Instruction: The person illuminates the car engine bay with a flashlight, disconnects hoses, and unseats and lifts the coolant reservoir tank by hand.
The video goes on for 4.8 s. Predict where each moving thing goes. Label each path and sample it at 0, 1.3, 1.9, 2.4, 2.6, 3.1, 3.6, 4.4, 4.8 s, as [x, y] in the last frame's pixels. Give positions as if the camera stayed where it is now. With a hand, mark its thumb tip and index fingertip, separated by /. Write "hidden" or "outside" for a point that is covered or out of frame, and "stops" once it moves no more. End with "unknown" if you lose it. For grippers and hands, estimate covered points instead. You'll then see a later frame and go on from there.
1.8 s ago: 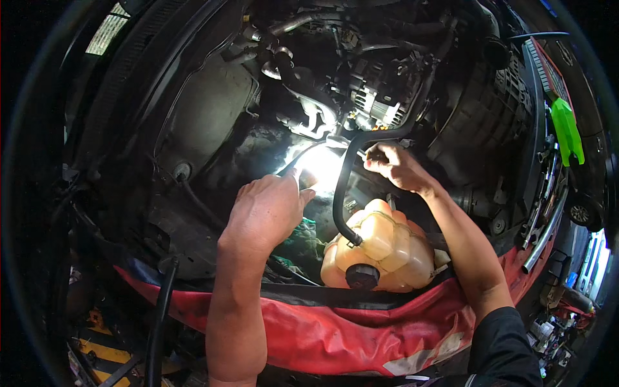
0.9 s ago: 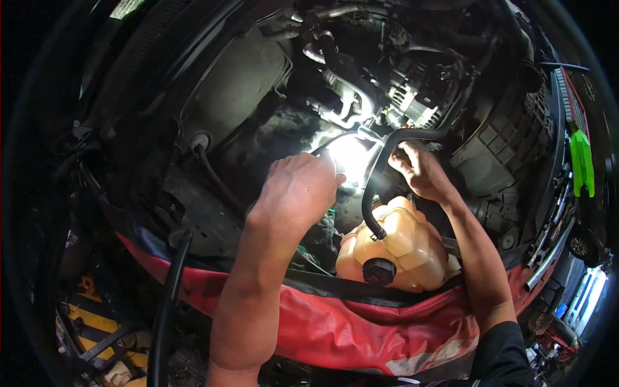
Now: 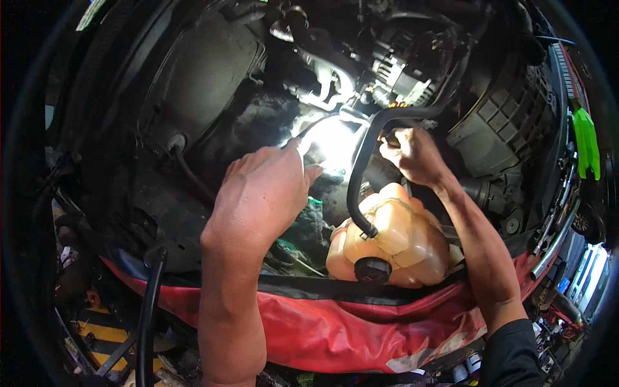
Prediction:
black corded flashlight: [308, 158] [297, 172] stops
ratchet wrench with socket: [372, 130] [369, 133] [374, 136] [369, 138] [369, 140] [367, 141] [370, 135] stops
left hand: [311, 170]/[286, 158] [342, 109]/[339, 121] [345, 110]/[350, 119] [350, 111]/[354, 120] [355, 117]/[356, 122] [358, 114]/[358, 120] [350, 110]/[358, 115] [346, 111]/[351, 117] [349, 106]/[341, 111]
right hand: [384, 147]/[387, 148] [374, 145]/[377, 150] [385, 156]/[383, 144] [378, 154]/[385, 150] [377, 152]/[385, 150] [374, 153]/[385, 153] [370, 149]/[380, 150] [379, 153]/[380, 148] [378, 159]/[380, 153]

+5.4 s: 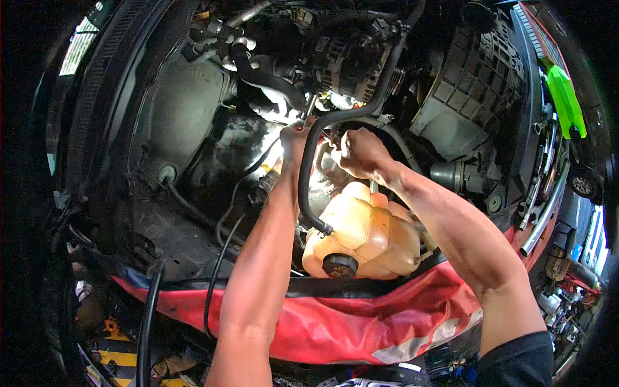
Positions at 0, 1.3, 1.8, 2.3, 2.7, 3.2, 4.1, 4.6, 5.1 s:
ratchet wrench with socket: [330, 139] [331, 139] [385, 163] [550, 162] [548, 160] hidden hidden hidden hidden
slim metal wrench: [309, 108] [310, 108] [299, 96] [282, 78] hidden hidden hidden hidden hidden
left hand: [313, 113]/[318, 127] [312, 122]/[318, 122] [309, 129]/[300, 135] [289, 80]/[283, 76] [302, 88]/[290, 87] [288, 80]/[277, 68] [297, 98]/[289, 83] [294, 100]/[292, 85] [291, 104]/[292, 86]
right hand: [338, 158]/[342, 150] [338, 145]/[340, 147] [409, 197]/[410, 190] [548, 168]/[549, 171] [545, 168]/[553, 171] [519, 143]/[529, 128] [310, 110]/[306, 104] [308, 109]/[310, 102] [313, 110]/[312, 108]

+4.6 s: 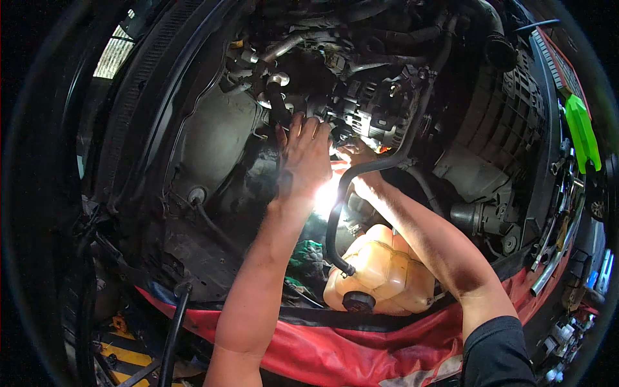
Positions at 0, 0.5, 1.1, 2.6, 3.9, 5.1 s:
black corded flashlight: hidden hidden hidden hidden [260, 218] [300, 84]
left hand: [325, 141]/[324, 126] [323, 145]/[324, 126] [322, 143]/[327, 124] [325, 149]/[328, 131] [272, 225]/[246, 222] [287, 104]/[264, 98]
right hand: [338, 147]/[340, 139] [342, 149]/[342, 145] [345, 155]/[344, 146] [356, 143]/[352, 141] [543, 142]/[552, 127] [561, 153]/[569, 138]

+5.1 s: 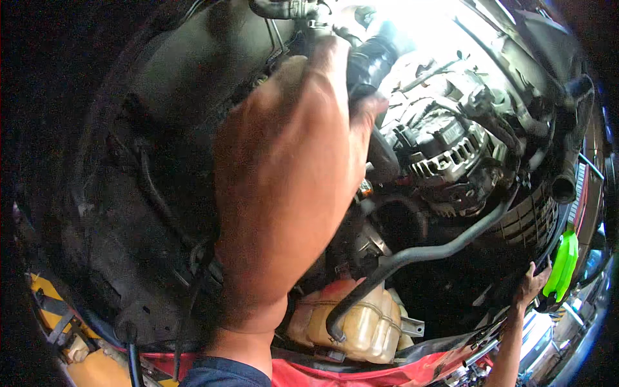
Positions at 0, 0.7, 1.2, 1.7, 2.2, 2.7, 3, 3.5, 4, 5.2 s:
black corded flashlight: [372, 60] [373, 62] [377, 61] [372, 66] [370, 68] [367, 63] [364, 68] [396, 97] [393, 91] [392, 88]
left hand: [378, 106]/[341, 65] [351, 105]/[351, 51] [358, 113]/[356, 58] [353, 110]/[357, 52] [349, 111]/[354, 53] [336, 107]/[347, 50] [336, 107]/[347, 50] [348, 143]/[382, 85] [354, 141]/[383, 81] [357, 139]/[382, 83]

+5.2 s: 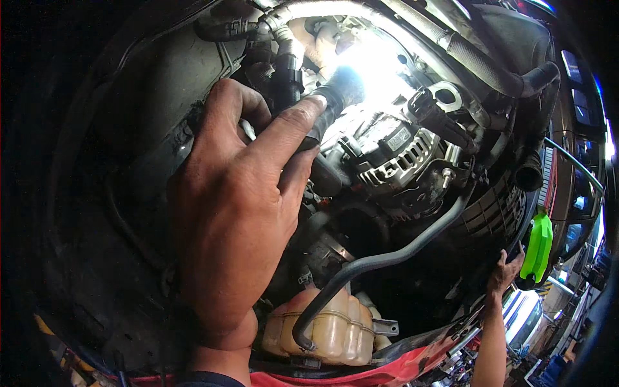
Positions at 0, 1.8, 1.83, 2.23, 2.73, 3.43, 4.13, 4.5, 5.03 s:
black corded flashlight: [327, 104] [295, 89] [295, 87] [259, 56] [259, 68] [279, 80] [303, 161] [260, 300] [292, 281]
left hand: [296, 159]/[315, 102] [296, 126]/[277, 88] [295, 124]/[274, 86] [277, 76]/[242, 51] [276, 86]/[243, 56] [281, 100]/[255, 61] [313, 194]/[278, 137] [276, 317]/[243, 280] [292, 299]/[280, 264]
right hand: [505, 250]/[520, 243] [506, 250]/[521, 242] [506, 249]/[521, 242] [504, 247]/[520, 239] [505, 246]/[520, 239] [502, 246]/[519, 238] [501, 236]/[518, 229] [503, 233]/[519, 226] [506, 227]/[522, 221]

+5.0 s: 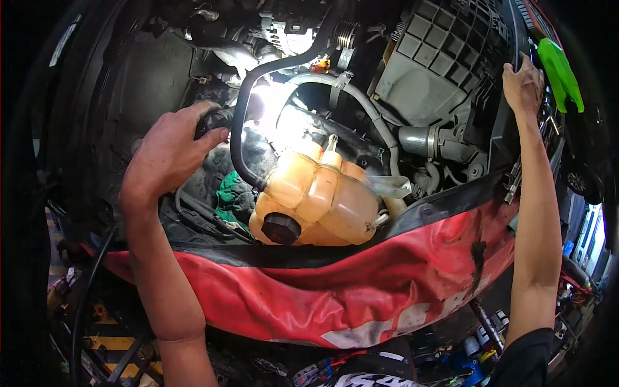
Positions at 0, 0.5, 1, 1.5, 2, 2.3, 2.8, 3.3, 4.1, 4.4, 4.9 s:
black corded flashlight: [224, 118] [241, 114] [245, 124] [249, 132] [235, 120] [232, 120] [227, 112] [204, 115] [193, 113] stops
left hand: [224, 130]/[214, 110] [231, 129]/[233, 101] [223, 139]/[223, 117] [218, 147]/[224, 125] [208, 138]/[210, 115] [202, 139]/[204, 116] [204, 132]/[205, 109] [196, 126]/[189, 111] [186, 122]/[174, 110] stops
right hand: [508, 60]/[524, 50] [443, 41]/[451, 29] [404, 114]/[410, 117] [399, 114]/[408, 118] [396, 113]/[408, 119] [397, 112]/[408, 120] [399, 108]/[411, 112] [398, 101]/[407, 107] [300, 96]/[294, 96] [291, 88]/[280, 84] [287, 89]/[275, 79]

